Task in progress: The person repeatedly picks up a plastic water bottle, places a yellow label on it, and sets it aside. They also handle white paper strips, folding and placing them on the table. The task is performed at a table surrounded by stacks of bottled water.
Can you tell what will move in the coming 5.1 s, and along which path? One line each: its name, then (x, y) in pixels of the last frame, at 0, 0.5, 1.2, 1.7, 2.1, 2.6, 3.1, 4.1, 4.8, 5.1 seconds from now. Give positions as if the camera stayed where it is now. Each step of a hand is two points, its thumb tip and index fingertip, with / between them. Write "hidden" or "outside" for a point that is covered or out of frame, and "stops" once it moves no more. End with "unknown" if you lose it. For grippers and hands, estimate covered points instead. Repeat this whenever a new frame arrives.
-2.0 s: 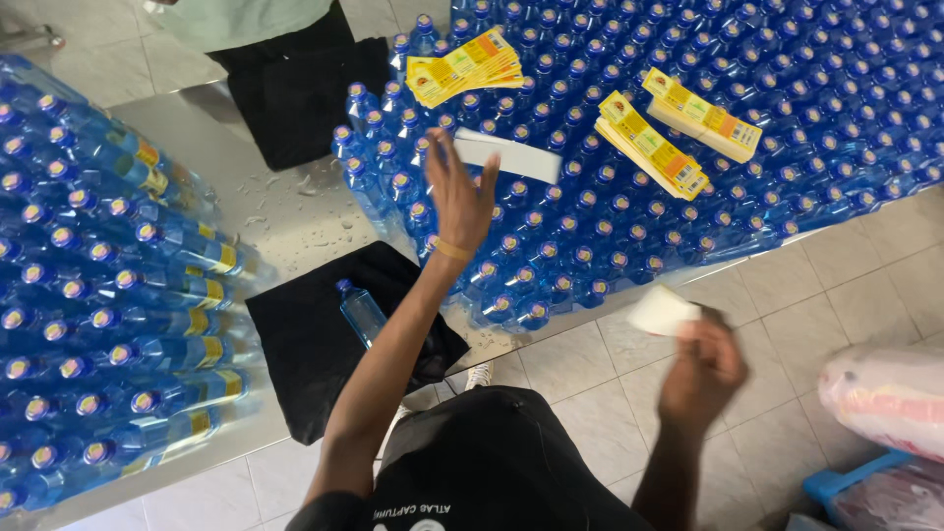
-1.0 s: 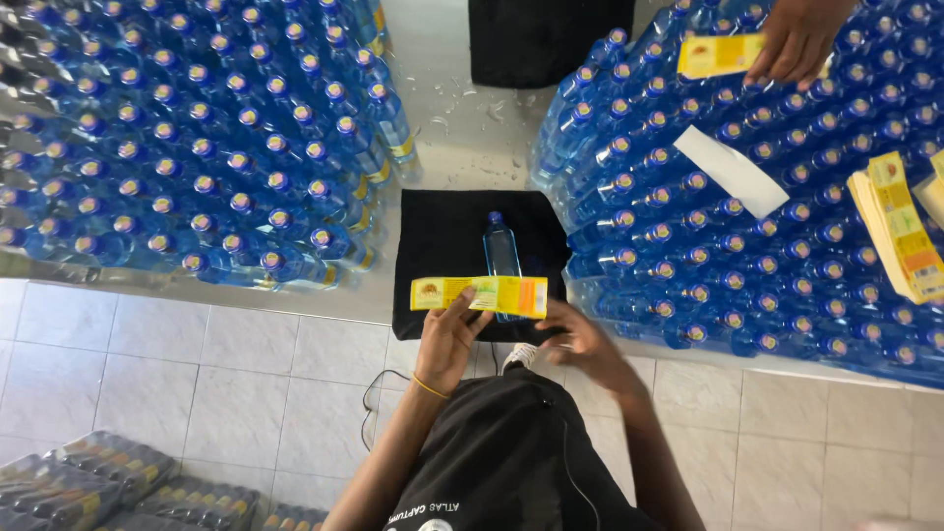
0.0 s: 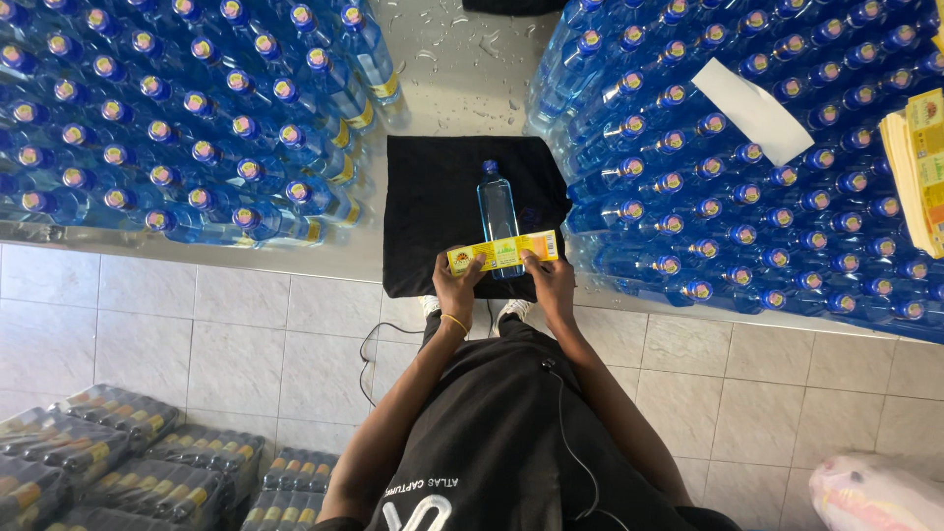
blue plastic water bottle: (499, 218) (499, 218) (504, 217) (474, 238) (489, 249) (480, 236) (503, 237) (539, 197) (373, 143) (349, 145)
yellow bottle label: (501, 252) (502, 253) (510, 251) (496, 284) (533, 301) (514, 280) (531, 285) (512, 266) (352, 171) (348, 169)
left hand: (488, 257)/(466, 252) (487, 256)/(464, 250) (498, 255)/(468, 243) (418, 249)/(443, 221) (489, 227)/(490, 186) (478, 191)/(461, 176) (491, 205)/(481, 178) (527, 271)/(498, 216) (370, 295)/(378, 281) (377, 288)/(387, 279)
right hand: (519, 260)/(527, 265) (520, 259)/(528, 262) (499, 278)/(539, 252) (515, 307)/(520, 270) (542, 267)/(569, 223) (506, 308)/(531, 250) (514, 299)/(512, 242) (539, 233)/(536, 199) (359, 170)/(391, 133) (352, 169)/(364, 139)

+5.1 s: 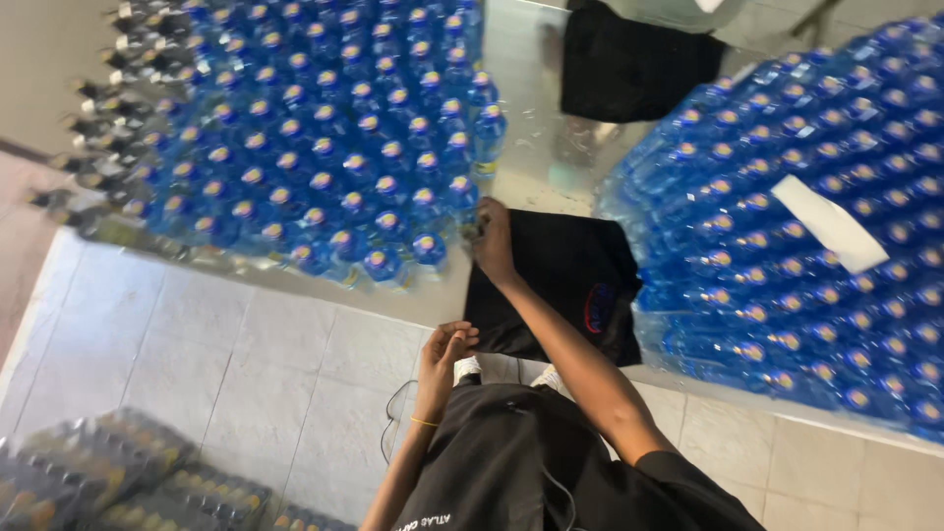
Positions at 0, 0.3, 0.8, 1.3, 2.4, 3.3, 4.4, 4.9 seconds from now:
blue plastic water bottle: hidden hidden (679, 300) (640, 284) (593, 293) stops
yellow bottle label: hidden hidden outside outside (617, 294) (650, 318) (666, 316) (640, 304)
left hand: (463, 339)/(471, 332) (532, 319)/(538, 310) (671, 325)/(693, 281) (649, 295)/(612, 266) (588, 269)/(585, 261) (665, 335)/(676, 309) (582, 307)/(588, 302) (615, 299)/(619, 297)
right hand: (458, 231)/(476, 207) (623, 301)/(632, 286) outside outside (632, 323)/(637, 299) (662, 320)/(659, 318) (694, 306)/(692, 300) (722, 317)/(687, 302)

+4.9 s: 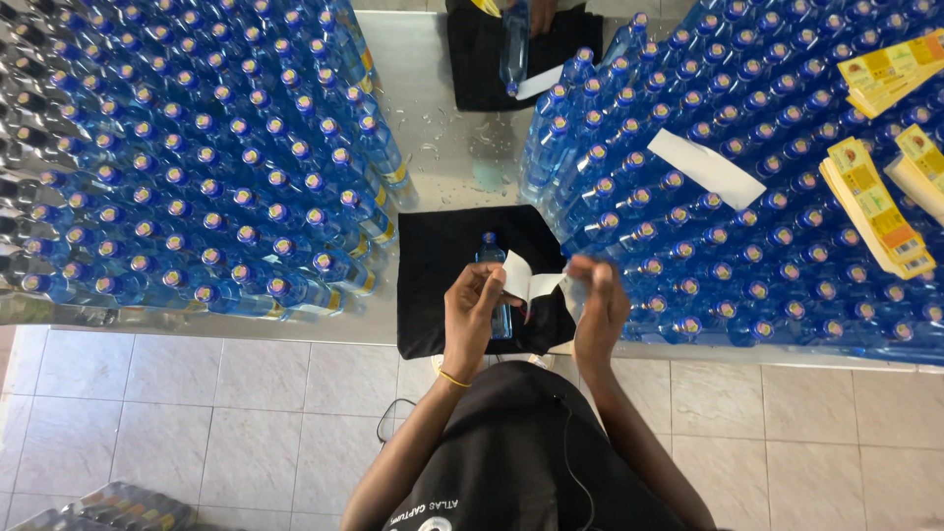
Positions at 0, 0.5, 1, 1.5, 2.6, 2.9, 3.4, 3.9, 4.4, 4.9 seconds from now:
yellow bottle label: (527, 280) (500, 282) (525, 267) (480, 274) (506, 314) (490, 303) (495, 316) (494, 318) stops
white backing paper strip: (549, 283) (536, 287) (595, 261) (722, 200) stops
left hand: (502, 279)/(510, 277) (528, 292)/(534, 282) (481, 290)/(490, 279) (468, 288)/(470, 276) (509, 315)/(501, 301) (469, 306)/(465, 300) (483, 323)/(466, 322) (481, 321)/(456, 322) stops
right hand: (602, 278)/(574, 270) (549, 289)/(531, 271) (647, 251)/(623, 246) (668, 253)/(694, 229) (511, 309)/(509, 262) (585, 294)/(548, 290) (511, 322)/(518, 327) (513, 323)/(523, 318) (512, 321)/(522, 318) (504, 326)/(528, 316)

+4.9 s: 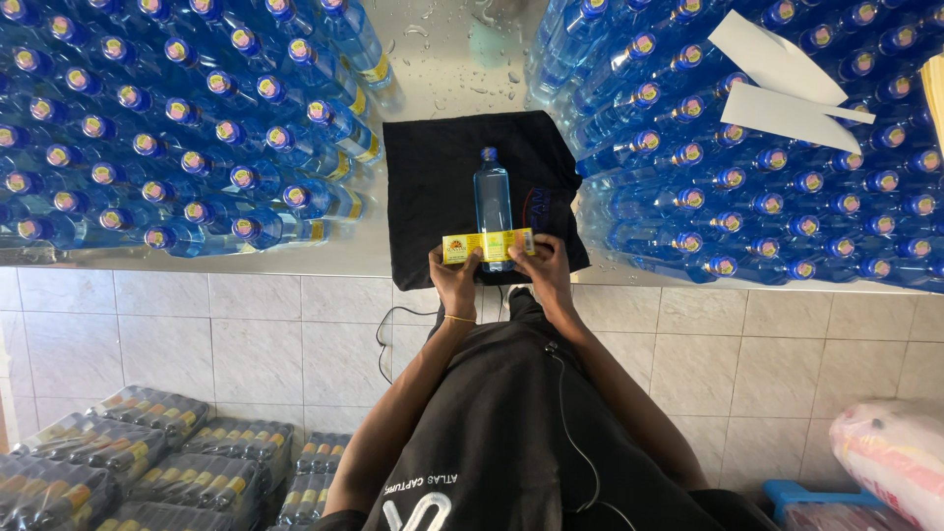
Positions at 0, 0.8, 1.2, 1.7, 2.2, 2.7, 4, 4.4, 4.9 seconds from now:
blue plastic water bottle: (494, 208) (476, 262) (515, 230) (502, 209) (542, 205) (519, 208) hidden hidden hidden
yellow bottle label: (490, 246) (497, 332) (538, 303) (530, 264) (537, 283) (496, 270) hidden hidden hidden
blue plastic water bottle: hidden hidden hidden hidden hidden hidden (627, 154) (604, 152) (514, 218)
left hand: (487, 249)/(454, 247) (409, 266)/(470, 152) (550, 222)/(526, 183) (502, 171)/(478, 142) (541, 292)/(509, 212) (520, 332)/(472, 236) (626, 181)/(621, 128) (601, 171)/(552, 140) (518, 193)/(495, 200)
right hand: (509, 259)/(534, 245) (547, 353)/(513, 254) (557, 273)/(563, 193) (523, 304)/(538, 231) (571, 277)/(539, 234) (515, 282)/(516, 225) outside outside outside

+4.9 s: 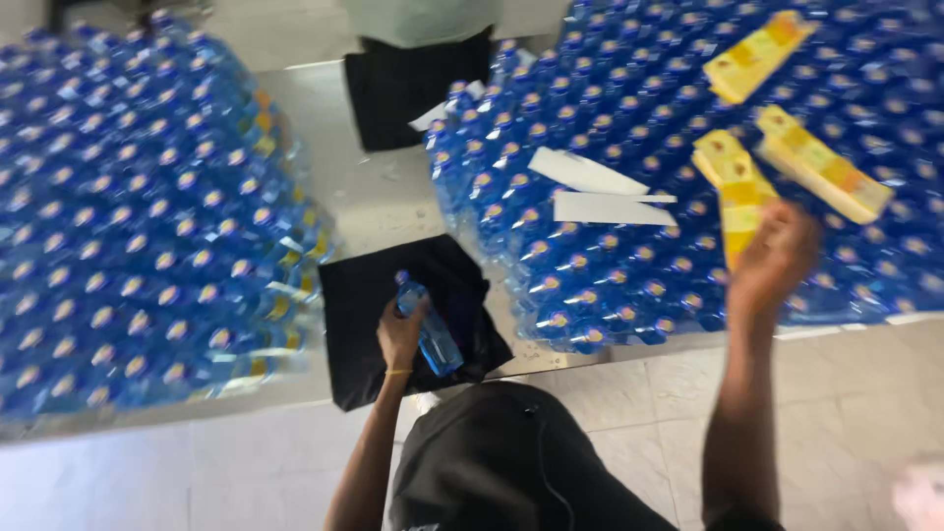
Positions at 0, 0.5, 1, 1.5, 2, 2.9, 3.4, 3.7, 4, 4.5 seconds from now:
blue plastic water bottle: (429, 324) (441, 322) (443, 324) (407, 316) stops
yellow bottle label: (742, 207) (728, 204) (730, 194) (513, 296) (443, 339) (453, 349) (453, 341) (454, 341) (451, 341) (415, 340)
left hand: (430, 304)/(418, 313) (427, 309)/(388, 294) (438, 320)/(408, 298) (482, 337)/(479, 298) (414, 342)/(420, 332) (430, 340)/(437, 324) (451, 341)/(459, 334) (455, 339)/(463, 332) (459, 340)/(463, 332) (399, 315)/(388, 296)
right hand: (776, 222)/(774, 218) (731, 233)/(751, 212) (728, 211)/(744, 197) (521, 323)/(518, 323) (422, 363)/(439, 326) (434, 358)/(441, 334) (465, 332)/(466, 326) (455, 338)/(454, 327) (468, 334)/(462, 328) (485, 391)/(481, 381)

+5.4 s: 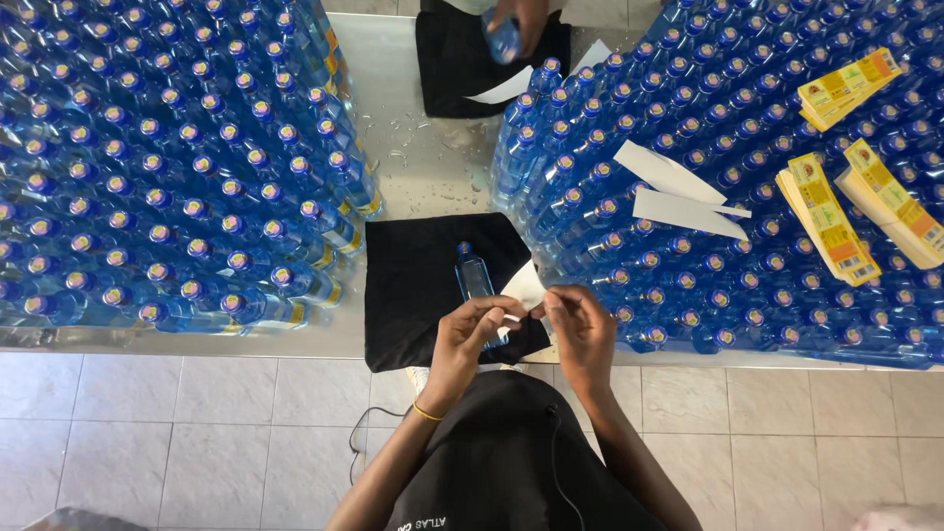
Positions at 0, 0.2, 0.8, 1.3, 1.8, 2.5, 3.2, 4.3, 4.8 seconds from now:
yellow bottle label: (522, 291) (524, 297) (542, 324) (529, 296) (501, 266) (537, 300) (459, 285) (486, 329) (487, 329)
white backing paper strip: hidden hidden hidden (537, 301) (669, 324) hidden hidden hidden hidden
left hand: (504, 317)/(517, 306) (516, 325)/(521, 301) (530, 322)/(535, 310) (501, 295)/(516, 294) (459, 252)/(467, 248) (538, 329)/(530, 303) (449, 306)/(442, 300) (478, 338)/(457, 344) (479, 337)/(458, 344)
right hand: (552, 305)/(544, 305) (539, 313)/(531, 312) (539, 325)/(533, 317) (566, 323)/(558, 318) (729, 357)/(721, 349) (535, 304)/(530, 291) (499, 336)/(495, 323) (507, 335)/(513, 336) (508, 334)/(513, 334)

